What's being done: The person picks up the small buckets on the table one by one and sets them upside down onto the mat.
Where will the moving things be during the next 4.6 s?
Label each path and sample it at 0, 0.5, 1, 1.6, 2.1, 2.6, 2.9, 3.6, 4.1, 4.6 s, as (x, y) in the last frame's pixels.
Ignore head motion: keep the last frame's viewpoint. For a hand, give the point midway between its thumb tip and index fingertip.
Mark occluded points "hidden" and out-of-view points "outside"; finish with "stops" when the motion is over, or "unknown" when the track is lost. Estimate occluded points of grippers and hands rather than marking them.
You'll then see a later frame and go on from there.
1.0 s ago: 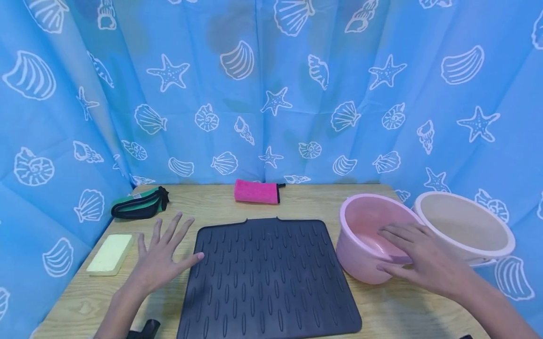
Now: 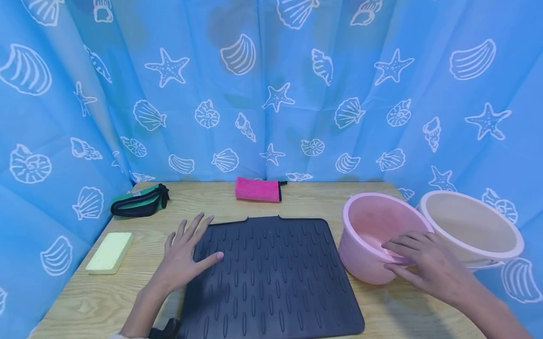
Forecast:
small pink bucket: (378, 238) (380, 238) (366, 232) (352, 224) (339, 218) (329, 214) (320, 213) (307, 215) (291, 217) (280, 218)
right hand: (382, 254) (388, 253) (391, 237) (388, 230) (376, 225) (367, 220) (360, 220) (347, 221) (331, 224) (320, 224)

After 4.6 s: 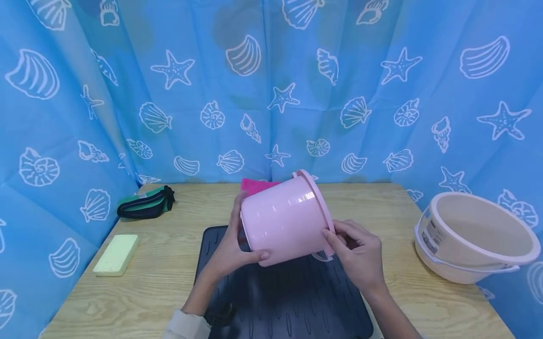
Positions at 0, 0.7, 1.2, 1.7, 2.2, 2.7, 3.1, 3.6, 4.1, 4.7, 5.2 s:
small pink bucket: (286, 220) (273, 223) (253, 227) (230, 231) (212, 234) (187, 231) (170, 235) (155, 238) (156, 241) (187, 237) (198, 235)
left hand: (262, 220) (251, 219) (231, 219) (208, 221) (189, 224) (165, 223) (146, 226) (132, 227) (136, 224) (173, 215) (186, 211)
right hand: (327, 227) (320, 234) (327, 255) (339, 274) (339, 292) (339, 309) (340, 317) stops

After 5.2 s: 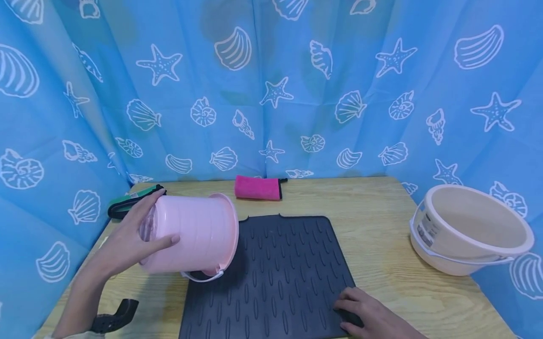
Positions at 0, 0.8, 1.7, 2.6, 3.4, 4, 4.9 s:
small pink bucket: (192, 234) (206, 232) (220, 232) (227, 234) stops
left hand: (178, 210) (197, 203) (227, 197) (246, 201) (253, 203) (258, 205) (265, 203)

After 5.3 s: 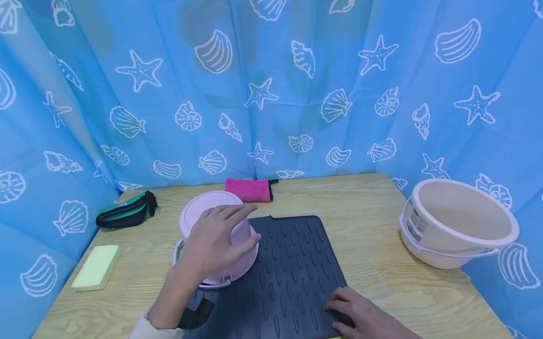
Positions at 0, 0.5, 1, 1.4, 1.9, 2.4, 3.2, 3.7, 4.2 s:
left hand: (262, 218) (279, 250) (285, 274) (286, 284) (284, 290) (282, 301) stops
right hand: (328, 311) (328, 311) (327, 311) (327, 311) (327, 311) (337, 302) (405, 234) (431, 225) (447, 233)

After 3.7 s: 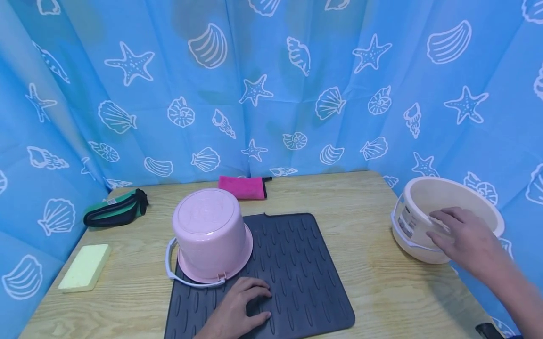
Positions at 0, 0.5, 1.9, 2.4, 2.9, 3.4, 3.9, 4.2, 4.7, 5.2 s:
small beige bucket: (445, 220) (444, 220) (409, 211) (385, 206) (363, 206) (349, 205) (338, 205) (332, 205) (326, 205) (320, 206)
right hand: (422, 221) (437, 229) (426, 224) (406, 217) (390, 218) (379, 216) (371, 215) (365, 214) (359, 214) (354, 216)

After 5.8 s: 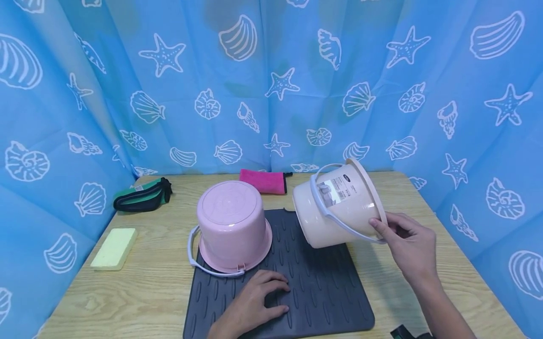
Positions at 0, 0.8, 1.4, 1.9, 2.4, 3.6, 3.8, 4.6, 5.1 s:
small beige bucket: (339, 205) (332, 205) (332, 206) (333, 207) (336, 207) (327, 203) (326, 204) (321, 203) (320, 202)
left hand: (293, 295) (294, 293) (296, 237) (304, 198) (313, 195) (314, 184) (314, 185) (314, 182) (317, 181)
right hand: (374, 215) (367, 215) (366, 215) (368, 214) (367, 216) (349, 258) (345, 266) (339, 288) (339, 293)

